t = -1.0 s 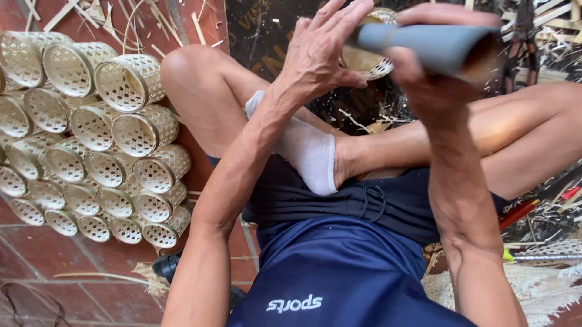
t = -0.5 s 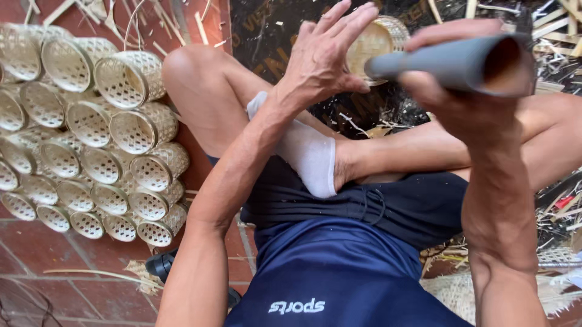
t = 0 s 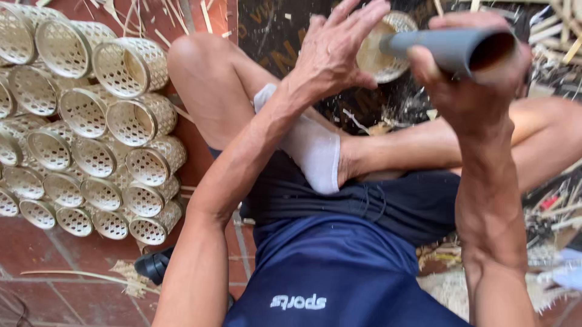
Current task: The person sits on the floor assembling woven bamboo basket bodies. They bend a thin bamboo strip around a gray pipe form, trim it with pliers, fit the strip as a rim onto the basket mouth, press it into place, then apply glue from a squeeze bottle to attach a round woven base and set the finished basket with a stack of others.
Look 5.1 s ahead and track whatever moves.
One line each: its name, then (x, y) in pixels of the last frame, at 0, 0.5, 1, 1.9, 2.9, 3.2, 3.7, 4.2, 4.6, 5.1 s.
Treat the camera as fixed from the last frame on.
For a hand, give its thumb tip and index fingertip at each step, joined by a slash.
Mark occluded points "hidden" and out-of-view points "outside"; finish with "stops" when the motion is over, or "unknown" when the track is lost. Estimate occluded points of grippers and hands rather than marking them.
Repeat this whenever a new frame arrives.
woven bamboo basket: (386, 47) (382, 46) (384, 40) (374, 65) (445, 105) (448, 138) (436, 193) (461, 210) (459, 213) (434, 220)
gray plastic pipe: (450, 51) (435, 49) (448, 48) (499, 66) (447, 109) stops
glue squeeze bottle with red nozzle: hidden hidden hidden hidden hidden hidden (481, 262) (455, 239) (434, 219) (408, 191)
left hand: (368, 86)/(383, 5) (369, 83)/outside (370, 79)/outside (353, 106)/(385, 38) (415, 153)/(435, 94) (431, 183)/(442, 140) (419, 226)/(427, 222) (437, 248)/(462, 247) (426, 221)/(445, 204) (411, 235)/(419, 185)
right hand: (415, 55)/(450, 32) (398, 53)/(426, 30) (405, 50)/(431, 30) (462, 65)/(475, 45) (562, 126)/(568, 122) (486, 132)/(490, 124) (479, 210)/(483, 186) (483, 270)/(485, 236) (481, 255)/(483, 224) (469, 237)/(470, 207)

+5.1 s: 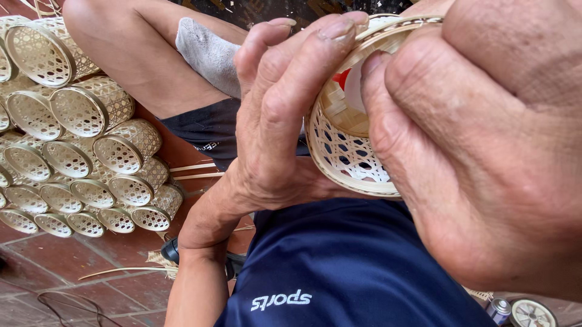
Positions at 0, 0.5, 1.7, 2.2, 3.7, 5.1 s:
woven bamboo basket: (382, 107) (398, 94) (349, 43) (388, 63) (342, 41) (300, 46)
glue squeeze bottle with red nozzle: (356, 85) (417, 68) (495, 63) (461, 69) (478, 99) (442, 102)
left hand: (373, 143)/(325, 49) (380, 138)/(340, 31) (271, 52)/(335, 33) (301, 65)/(380, 61) (251, 51)/(320, 15) (277, 128)/(277, 40)
right hand: (451, 124)/(438, 78) (449, 108)/(437, 63) (457, 110)/(463, 61) (459, 122)/(468, 72) (491, 126)/(494, 76) (440, 122)/(473, 101)

